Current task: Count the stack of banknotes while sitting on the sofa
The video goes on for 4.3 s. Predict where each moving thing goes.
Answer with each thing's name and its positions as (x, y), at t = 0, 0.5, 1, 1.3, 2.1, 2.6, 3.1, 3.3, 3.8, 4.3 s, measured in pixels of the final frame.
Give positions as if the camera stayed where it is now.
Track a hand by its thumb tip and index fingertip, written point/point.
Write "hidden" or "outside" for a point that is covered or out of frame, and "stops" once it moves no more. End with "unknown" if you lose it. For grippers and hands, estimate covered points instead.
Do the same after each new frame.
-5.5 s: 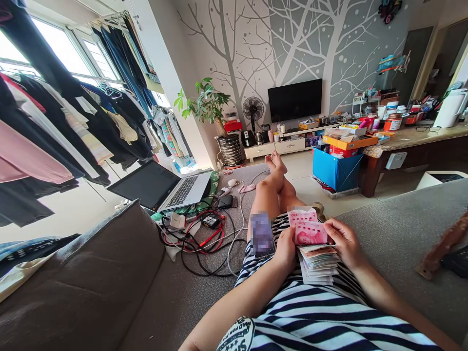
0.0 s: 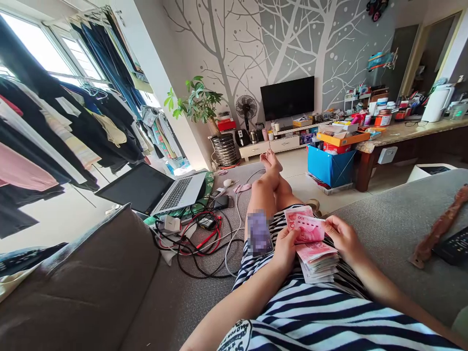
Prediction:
left hand: (304, 228)/(302, 229) (292, 221)/(292, 232) (296, 221)/(295, 228) (299, 221)/(297, 226) unknown

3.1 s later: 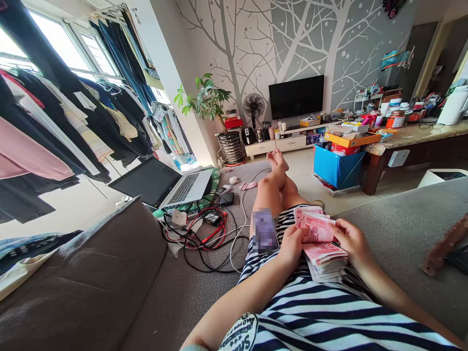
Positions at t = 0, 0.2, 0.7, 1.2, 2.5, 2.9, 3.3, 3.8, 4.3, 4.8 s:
left hand: (310, 227)/(311, 228) (310, 226)/(311, 229) (302, 221)/(304, 231) (303, 224)/(305, 232) (307, 224)/(307, 230) (310, 226)/(308, 230) (302, 222)/(303, 231) stops

